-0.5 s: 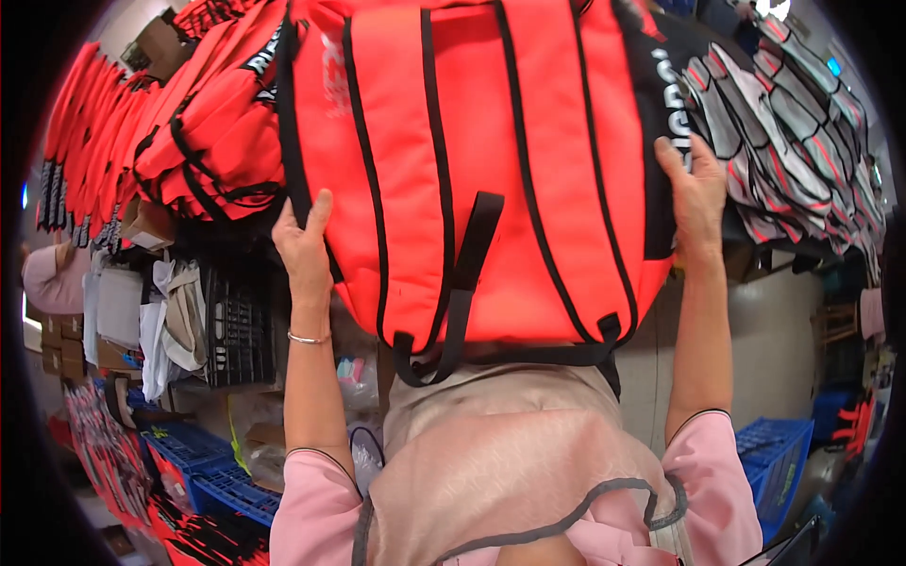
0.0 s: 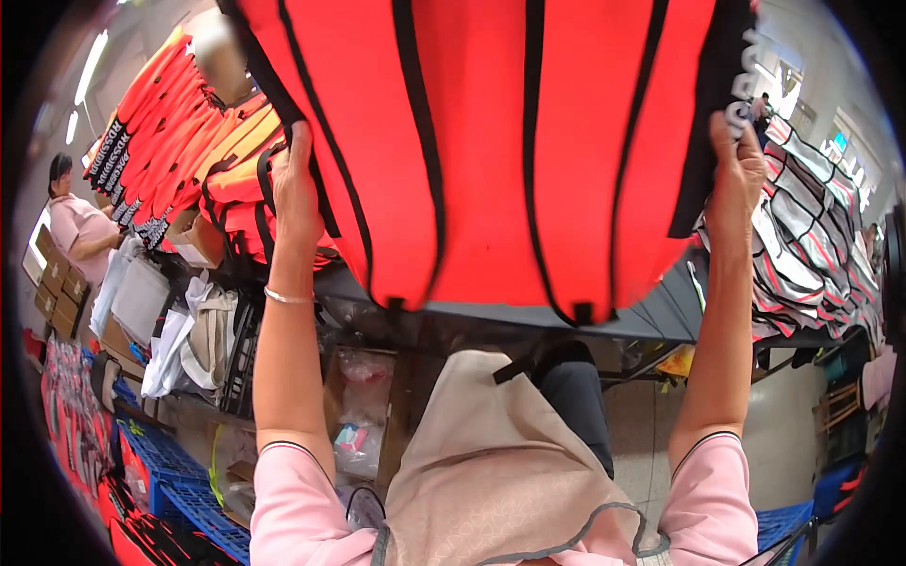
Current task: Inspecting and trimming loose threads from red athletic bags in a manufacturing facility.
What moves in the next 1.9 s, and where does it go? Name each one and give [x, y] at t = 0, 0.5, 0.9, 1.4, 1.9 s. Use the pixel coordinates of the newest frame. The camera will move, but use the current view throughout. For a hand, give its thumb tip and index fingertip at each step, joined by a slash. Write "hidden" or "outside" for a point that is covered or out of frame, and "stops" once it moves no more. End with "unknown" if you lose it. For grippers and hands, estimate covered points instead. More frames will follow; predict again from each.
red backpack with black-trimmed straps: [488, 106] [508, 220] [494, 304] [495, 314] [516, 274]
left hand: [298, 120]/[330, 117] [372, 193]/[387, 215] [497, 309]/[499, 275] [350, 370]/[349, 373] [390, 296]/[407, 273]
right hand: [713, 108]/[701, 120] [667, 194]/[663, 208] [612, 274]/[609, 291] [607, 291]/[610, 301] [654, 232]/[651, 209]

